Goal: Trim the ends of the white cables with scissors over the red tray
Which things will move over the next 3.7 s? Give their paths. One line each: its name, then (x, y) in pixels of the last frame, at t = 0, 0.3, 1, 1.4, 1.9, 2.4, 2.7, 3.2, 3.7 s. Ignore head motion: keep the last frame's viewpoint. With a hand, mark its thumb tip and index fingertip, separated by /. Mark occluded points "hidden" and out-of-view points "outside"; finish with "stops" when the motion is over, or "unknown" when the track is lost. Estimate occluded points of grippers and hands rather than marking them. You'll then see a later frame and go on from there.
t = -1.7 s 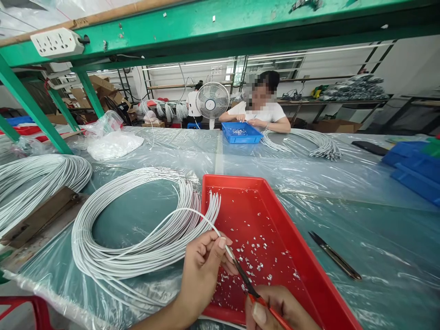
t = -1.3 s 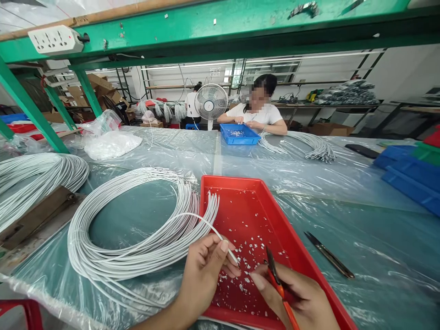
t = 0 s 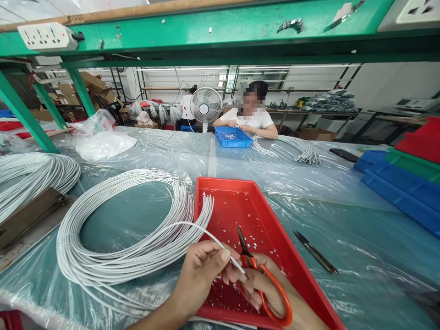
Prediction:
orange-handled scissors: (253, 266) (262, 263) (254, 288) (255, 281) (254, 282) (260, 286) (263, 288) (257, 286) (274, 274)
single white cable: (191, 223) (189, 218) (189, 221) (188, 222) (187, 224) (186, 221) (187, 221) (188, 227) (191, 250)
left hand: (231, 249)/(239, 260) (228, 243)/(224, 258) (236, 250)/(226, 265) (234, 248)/(240, 268) (233, 251)/(236, 266) (233, 250)/(230, 265) (233, 249)/(230, 264) (240, 258)/(245, 262) (246, 268)/(256, 265)
right hand: (236, 272)/(241, 282) (248, 254)/(260, 268) (250, 283)/(247, 295) (251, 275)/(250, 284) (253, 278)/(245, 273) unknown

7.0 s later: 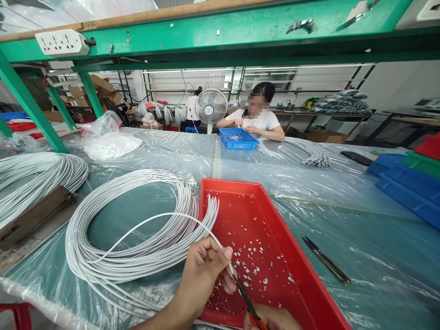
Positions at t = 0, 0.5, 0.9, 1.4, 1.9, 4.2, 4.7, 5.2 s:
orange-handled scissors: hidden hidden hidden (257, 297) (265, 286) hidden hidden (274, 292)
single white cable: (177, 214) (173, 217) (172, 237) (177, 253) (171, 227) (179, 216) (178, 212) (176, 224)
left hand: (232, 243)/(226, 262) (233, 248)/(225, 264) (236, 258)/(228, 274) (235, 262)/(238, 279) (227, 248)/(223, 267) (231, 247)/(243, 250) (228, 242)/(242, 247) (232, 254)/(240, 252)

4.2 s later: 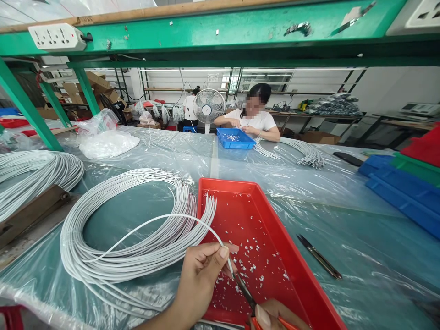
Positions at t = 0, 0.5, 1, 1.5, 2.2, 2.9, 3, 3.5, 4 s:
orange-handled scissors: hidden hidden (271, 289) (265, 292) (268, 292) (289, 304) (308, 312) outside (304, 310)
single white cable: (177, 215) (177, 211) (174, 223) (177, 244) (174, 227) (183, 230) (188, 237) (206, 259) (181, 257)
left hand: (229, 245)/(241, 248) (227, 241)/(240, 245) (231, 252)/(239, 250) (237, 263)/(245, 260) (230, 250)/(236, 256) (249, 257)/(250, 257) (253, 261)/(256, 262) (233, 273)/(233, 260) (222, 251)/(224, 253)

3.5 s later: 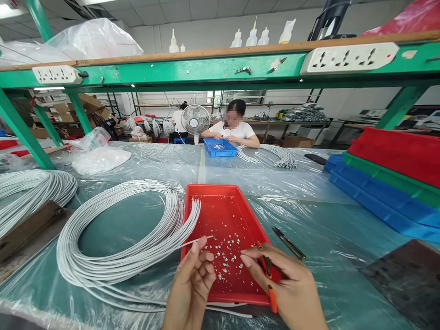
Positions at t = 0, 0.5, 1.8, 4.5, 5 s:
orange-handled scissors: (269, 279) (256, 273) (252, 271) hidden hidden
single white cable: (184, 244) (170, 252) (190, 242) (176, 219) (175, 219)
left hand: (202, 249)/(206, 243) (204, 244)/(207, 246) (224, 244)/(230, 254) (210, 241)/(212, 255) (210, 240)/(209, 257)
right hand: (247, 257)/(244, 260) (235, 262)/(244, 272) (244, 266)/(233, 254) unknown

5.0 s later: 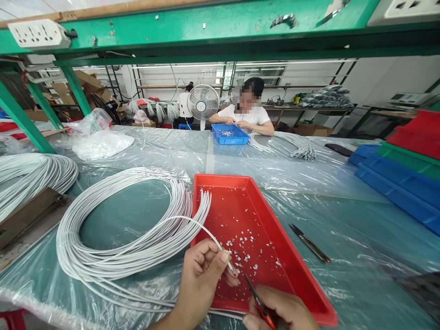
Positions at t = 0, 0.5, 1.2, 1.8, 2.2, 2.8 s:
orange-handled scissors: hidden (253, 293) (262, 287) (259, 283) stops
single white cable: (184, 217) (182, 220) (186, 223) (189, 228) stops
left hand: (230, 248)/(228, 267) (233, 255)/(231, 273) (235, 252)/(237, 274) (230, 246)/(228, 265) (232, 246)/(229, 265) (233, 245)/(229, 260)

